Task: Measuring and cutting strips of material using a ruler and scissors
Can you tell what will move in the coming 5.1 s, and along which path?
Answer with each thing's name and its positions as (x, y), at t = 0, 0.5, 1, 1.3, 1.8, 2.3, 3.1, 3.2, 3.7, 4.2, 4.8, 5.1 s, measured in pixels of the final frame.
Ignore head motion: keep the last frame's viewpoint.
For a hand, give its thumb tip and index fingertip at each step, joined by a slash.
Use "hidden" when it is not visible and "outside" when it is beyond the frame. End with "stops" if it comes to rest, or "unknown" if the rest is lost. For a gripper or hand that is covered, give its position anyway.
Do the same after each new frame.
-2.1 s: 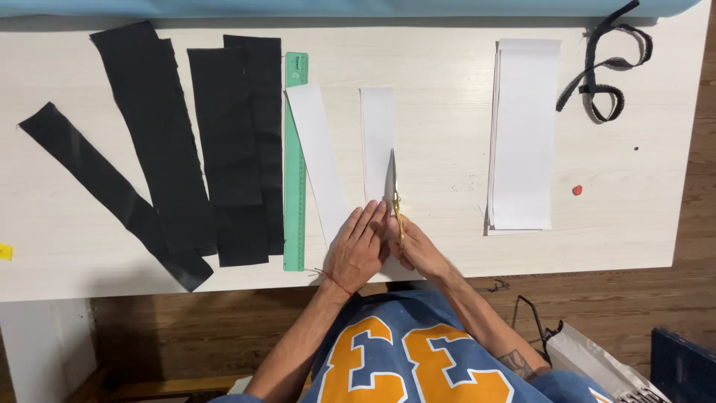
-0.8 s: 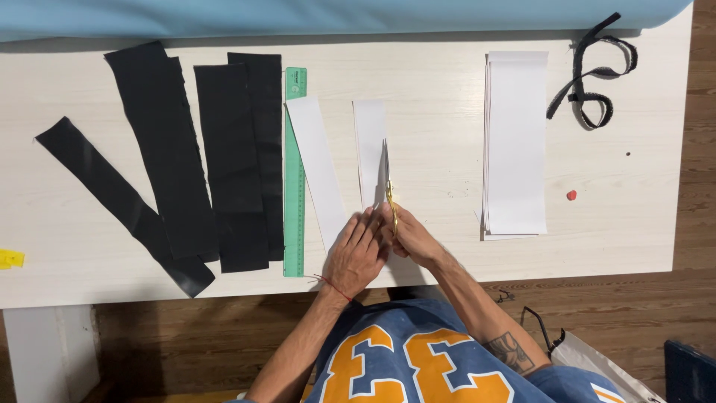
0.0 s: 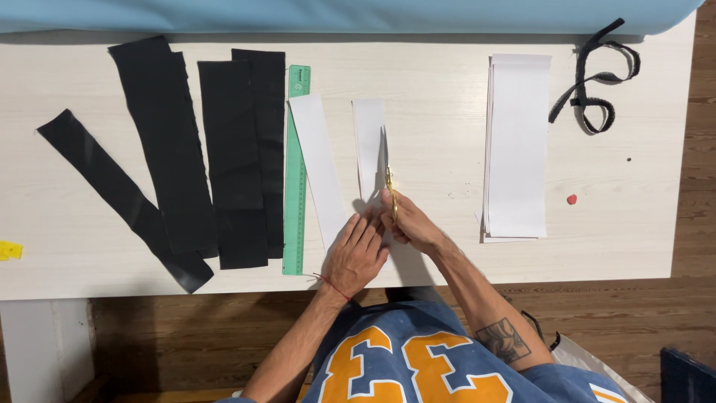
gold-handled scissors: (388, 176) (388, 169) (387, 163) (386, 160) (387, 157) (383, 151) (382, 141) (383, 141) (445, 130) (623, 214) (613, 206) (621, 211)
narrow white strip: (373, 179) (372, 179) (371, 178) (372, 180) (371, 180) (370, 181) (370, 182) (371, 184) (371, 189) stops
left hand: (389, 246)/(377, 234) (392, 243)/(381, 229) (390, 244)/(381, 228) (393, 246)/(383, 229) (393, 246)/(384, 226) (393, 247)/(385, 222) (393, 247)/(386, 219) (394, 247)/(387, 219) (394, 250)/(386, 222) (398, 202)/(391, 168) (464, 275)/(470, 264) (375, 237)/(365, 220)
right hand: (380, 187)/(381, 204) (380, 181)/(381, 197) (381, 174)/(382, 191) (379, 173)/(382, 189) (378, 168)/(383, 185) (376, 163)/(382, 179) (374, 152)/(382, 170) (376, 150)/(384, 170) (425, 153)/(427, 164) (593, 233)/(603, 230) (594, 229)/(613, 221) (597, 218)/(603, 216)

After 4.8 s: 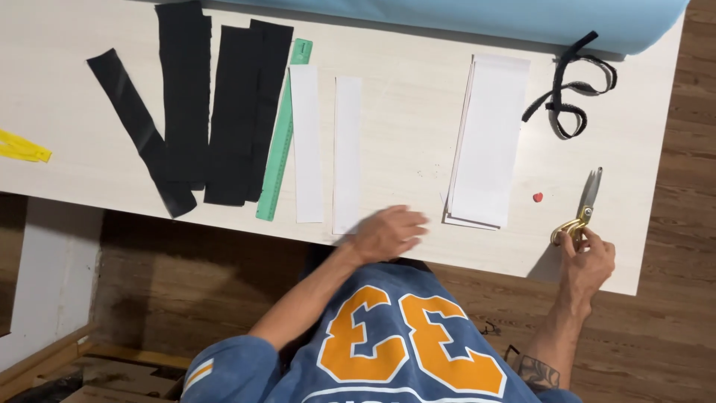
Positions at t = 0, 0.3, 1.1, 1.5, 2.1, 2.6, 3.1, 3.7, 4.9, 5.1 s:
gold-handled scissors: (585, 213) (584, 209) (580, 218) (608, 231) (412, 217) (408, 215) (405, 218) (402, 216) (395, 214) (396, 214)
narrow white strip: (348, 154) (348, 154) (342, 151) (362, 132) (390, 167) (384, 161) (383, 162) (382, 171) (376, 153) (377, 152)
left hand: (420, 242)/(428, 233) (345, 192)/(339, 176) (347, 164)/(343, 121) (371, 176)/(367, 93) (395, 195)/(401, 105) (386, 191)/(394, 108) (382, 194)/(390, 112) (381, 203)/(393, 119) (376, 184)/(375, 101) (378, 183)/(379, 98)
right hand: (565, 234)/(584, 228) (561, 214)/(568, 213) (556, 236)/(577, 235) (575, 233)/(604, 238) (394, 245)/(377, 226) (386, 251)/(379, 240) (381, 243)/(372, 236) (377, 243)/(367, 230) (367, 253)/(363, 230) (360, 250)/(362, 229)

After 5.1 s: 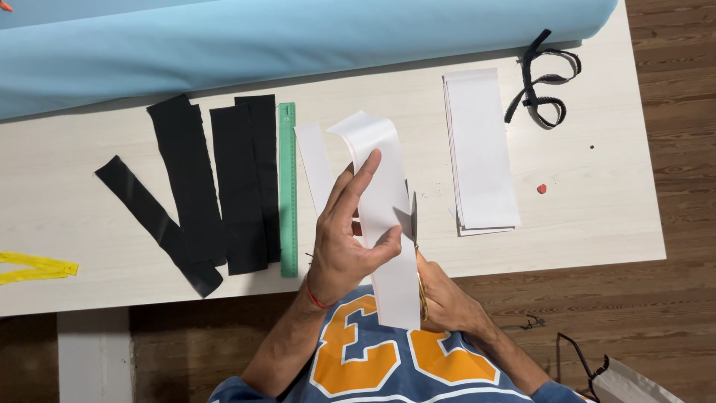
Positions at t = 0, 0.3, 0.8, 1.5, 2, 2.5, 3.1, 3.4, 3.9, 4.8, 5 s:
gold-handled scissors: (416, 251) (415, 247) (414, 245) (415, 249) (457, 210) (591, 192) (580, 187) stops
narrow white strip: (386, 205) (384, 201) (385, 202) (386, 204) (379, 201) (353, 209) (327, 220) (319, 210) (313, 209) (352, 191) (359, 187)
narrow white strip: (319, 188) (319, 188) (319, 188) (319, 188) (319, 188) (319, 188) (319, 188) (293, 195) (297, 200) hidden hidden
left hand: (393, 229)/(374, 157) (393, 229)/(373, 156) (390, 227)/(374, 156) (391, 229)/(376, 157) (387, 231)/(365, 164) (368, 235)/(346, 178) (338, 235)/(317, 188) (338, 233)/(310, 197) (325, 230)/(303, 201) (352, 219)/(342, 226) (358, 229)/(350, 234)
right hand: (391, 292)/(387, 270) (401, 280)/(385, 268) (400, 285)/(390, 261) (408, 281)/(389, 266) (435, 237)/(443, 233) (564, 205)/(587, 220) (526, 188)/(533, 174) (352, 165)/(333, 146) (302, 162)/(276, 123) (361, 122)/(364, 117) (371, 116)/(375, 116)

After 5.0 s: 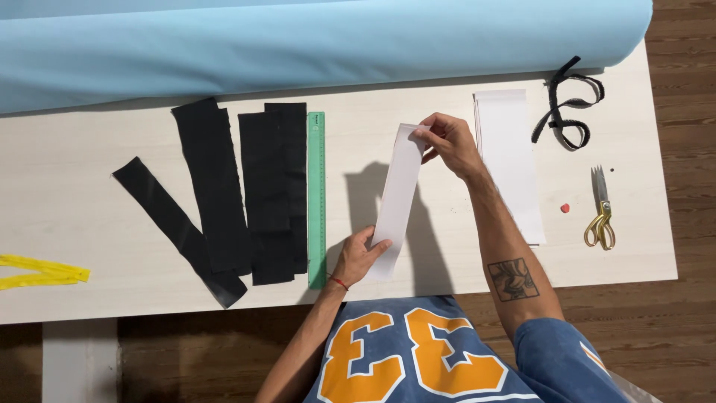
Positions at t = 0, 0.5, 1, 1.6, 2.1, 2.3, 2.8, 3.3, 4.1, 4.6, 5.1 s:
narrow white strip: (397, 201) (405, 174) (404, 177) (399, 172) (394, 158) (394, 145) (401, 126) (399, 121) (384, 117) stops
wide white strip: (509, 166) (509, 166) (509, 166) (509, 166) (509, 166) (509, 166) (509, 166) (509, 166) (504, 169) (407, 229) (410, 225)
left hand: (391, 242)/(380, 246) (367, 235)/(360, 228) (340, 216)/(336, 212) (318, 200)/(316, 198) (312, 171)/(306, 171) (316, 150)/(308, 150) (332, 124)/(326, 123) (350, 176)/(345, 163) (393, 150)/(381, 129) (402, 244)/(394, 210) (408, 249)/(399, 222)
right hand: (413, 131)/(416, 132) (459, 103)/(459, 106) (473, 129)/(473, 132) (479, 140)/(476, 140) (472, 140)/(471, 142) (470, 135)/(470, 136) (472, 121)/(473, 124) (516, 183)/(541, 173) (503, 210)/(503, 201) (438, 255)/(438, 250) (559, 211)/(558, 204)

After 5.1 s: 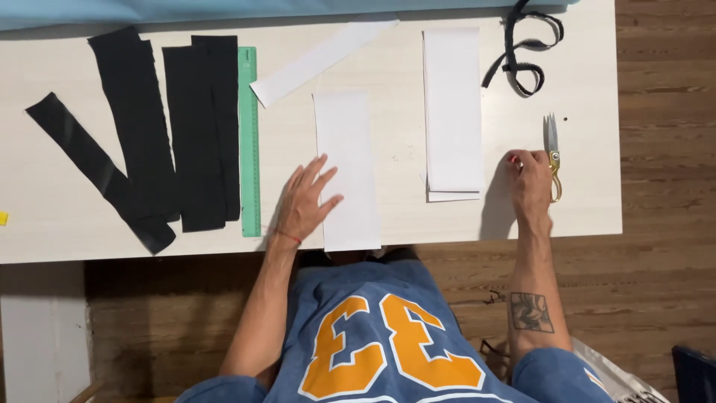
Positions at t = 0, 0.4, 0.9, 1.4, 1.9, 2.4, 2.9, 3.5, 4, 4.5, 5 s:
wide white strip: (347, 171) (347, 171) (347, 171) (347, 170) (305, 194) (307, 185) stops
green ruler: (249, 142) (249, 141) (242, 163) (383, 121) (374, 147) (349, 127) (351, 125) (362, 123) stops
small red chalk: (514, 160) (500, 160) (399, 166) hidden hidden hidden hidden hidden hidden hidden hidden
left hand: (345, 197)/(336, 168) (265, 200)/(240, 188) (264, 208)/(260, 209) (371, 224)/(355, 197) (332, 198)/(319, 152) (333, 204)/(326, 167) (332, 199)/(312, 146) (326, 179)/(313, 143) stops
right hand: (509, 163)/(509, 154) (494, 155)/(505, 152) (399, 163)/(402, 159) (379, 155)/(385, 150) (390, 168)/(391, 163) (357, 143)/(356, 130) (348, 153)/(349, 147) (355, 150)/(356, 146) stops

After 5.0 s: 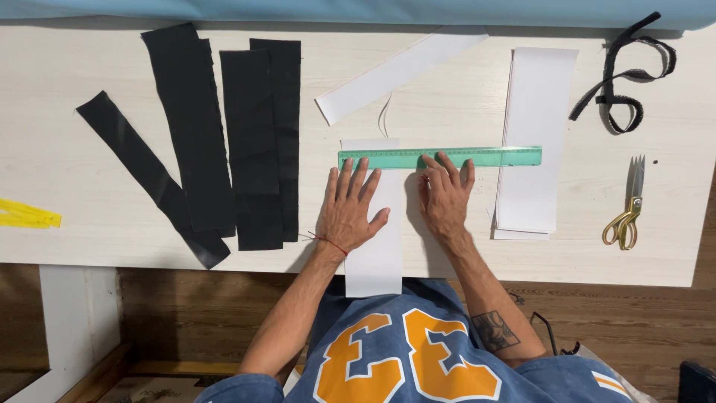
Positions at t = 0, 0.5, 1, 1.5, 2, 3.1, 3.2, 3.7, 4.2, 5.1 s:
green ruler: (440, 158) (441, 158) (440, 157) (437, 158) (436, 159) (437, 153) (437, 153) (443, 174) (439, 194) (440, 200)
left hand: (389, 210)/(379, 170) (390, 210)/(380, 169) (390, 212)/(380, 170) (390, 215)/(374, 178) (391, 215)/(379, 171) (394, 207)/(380, 163) (395, 207)/(388, 173) (398, 243)/(390, 206) stops
right hand: (419, 177)/(422, 174) (421, 176)/(423, 174) (385, 145)/(389, 144) (376, 146)/(379, 141) (376, 145)/(380, 141) (419, 166)/(415, 164) (413, 167)/(413, 165) (418, 192)/(417, 190) (415, 210)/(414, 208) (416, 218)/(413, 215)

